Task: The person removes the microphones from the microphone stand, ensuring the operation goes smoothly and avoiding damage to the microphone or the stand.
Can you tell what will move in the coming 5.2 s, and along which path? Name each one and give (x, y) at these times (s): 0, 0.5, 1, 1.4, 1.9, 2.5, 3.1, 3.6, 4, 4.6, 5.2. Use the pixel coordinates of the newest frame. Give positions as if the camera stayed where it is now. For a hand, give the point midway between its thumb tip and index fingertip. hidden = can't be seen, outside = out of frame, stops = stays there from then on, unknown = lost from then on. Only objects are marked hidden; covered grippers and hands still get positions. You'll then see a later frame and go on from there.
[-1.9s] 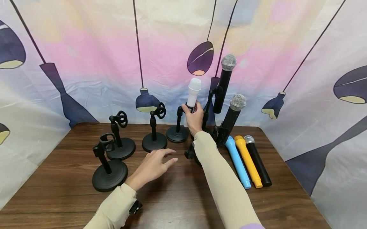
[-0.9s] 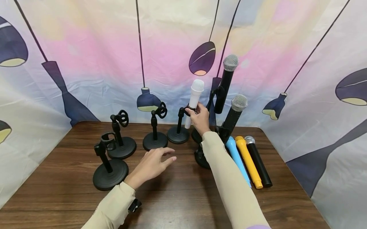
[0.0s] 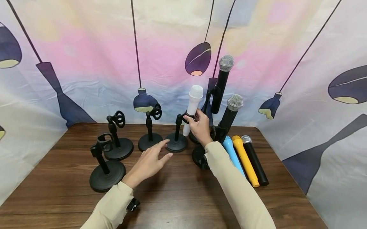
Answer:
white microphone: (192, 109) (191, 114) (188, 121) (182, 126) (178, 130) (177, 129) (176, 128) (175, 127) (176, 127) (177, 125) (178, 124)
black microphone stand with clip holder: (177, 132) (176, 139) (173, 147) (167, 156) (162, 159) stops
left hand: (166, 147) (166, 144) (166, 140) (167, 137) (164, 140) stops
right hand: (181, 112) (181, 118) (177, 125) (171, 132) (168, 136) (169, 131) stops

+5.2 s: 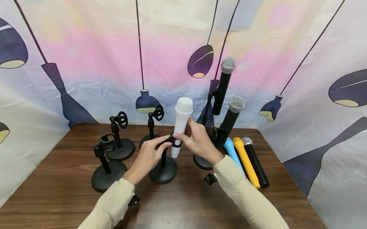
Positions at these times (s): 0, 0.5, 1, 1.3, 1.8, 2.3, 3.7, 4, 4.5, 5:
white microphone: (180, 125) (181, 125) (181, 123) (182, 123) (182, 122) (182, 120) (184, 115) (185, 110) (185, 109) (186, 104)
right hand: (171, 129) (171, 129) (173, 128) (174, 130) (173, 129) (173, 128) (174, 128) (175, 126) (175, 124) (178, 119)

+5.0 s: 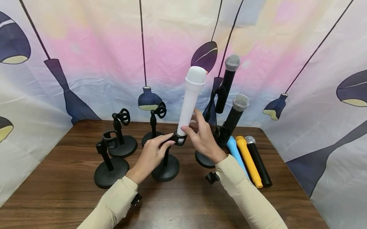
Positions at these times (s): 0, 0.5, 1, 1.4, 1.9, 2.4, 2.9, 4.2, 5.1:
white microphone: (189, 102) (199, 97) (212, 96) hidden (261, 97) (270, 102) (272, 118) (270, 154) (267, 160)
black microphone stand with clip holder: (166, 157) (166, 157) (165, 157) (160, 157) (153, 157) (147, 157) (145, 156) stops
left hand: (170, 138) (168, 138) (164, 138) (157, 138) (149, 138) (142, 137) (140, 137) stops
right hand: (181, 117) (186, 110) (195, 109) (210, 109) (235, 109) (254, 114) (261, 127) (266, 159) (265, 164)

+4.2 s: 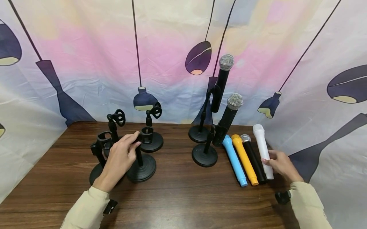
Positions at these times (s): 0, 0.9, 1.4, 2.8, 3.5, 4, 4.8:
speckled black microphone with silver head: (227, 119) (227, 119) (227, 119) (227, 119) (217, 121) (202, 125) (190, 129)
black microphone stand with double-ring holder: (207, 146) (207, 146) (207, 146) (206, 146) (197, 148) (185, 154) (173, 159)
left hand: (134, 137) (134, 137) (134, 136) (173, 158) (178, 156) (179, 147) (177, 143)
right hand: (261, 157) (260, 161) (261, 158) (221, 124) (209, 126) (195, 131) (182, 135)

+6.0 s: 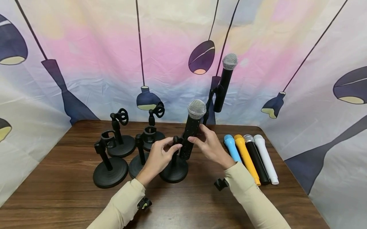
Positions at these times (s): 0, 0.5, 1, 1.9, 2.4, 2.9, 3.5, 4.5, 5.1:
speckled black microphone with silver head: (192, 128) (192, 127) (193, 126) (196, 123) (197, 121) (198, 121) (201, 118) (202, 116) (204, 112)
right hand: (185, 132) (185, 132) (186, 133) (187, 132) (188, 132) (189, 131) (191, 127) (193, 125) (195, 121)

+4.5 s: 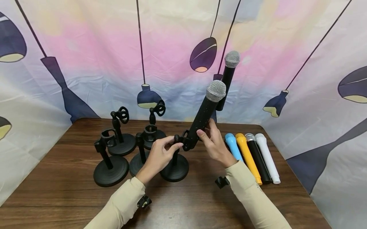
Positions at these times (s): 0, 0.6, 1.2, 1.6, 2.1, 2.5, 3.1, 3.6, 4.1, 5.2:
speckled black microphone with silver head: (204, 114) (206, 111) (207, 106) (206, 103) (214, 98) (216, 112) (220, 133) (226, 145) (228, 154) (228, 157)
black microphone stand with double-ring holder: (175, 157) (175, 157) (175, 157) (175, 157) (175, 158) (175, 157) (177, 151) (179, 143) (179, 138) (180, 131)
left hand: (178, 144) (178, 144) (178, 144) (178, 144) (178, 145) (174, 145) (176, 138) (177, 129) (177, 124) (178, 119)
right hand: (194, 124) (196, 120) (198, 114) (198, 111) (205, 108) (209, 121) (216, 140) (222, 149) (224, 158) (224, 162)

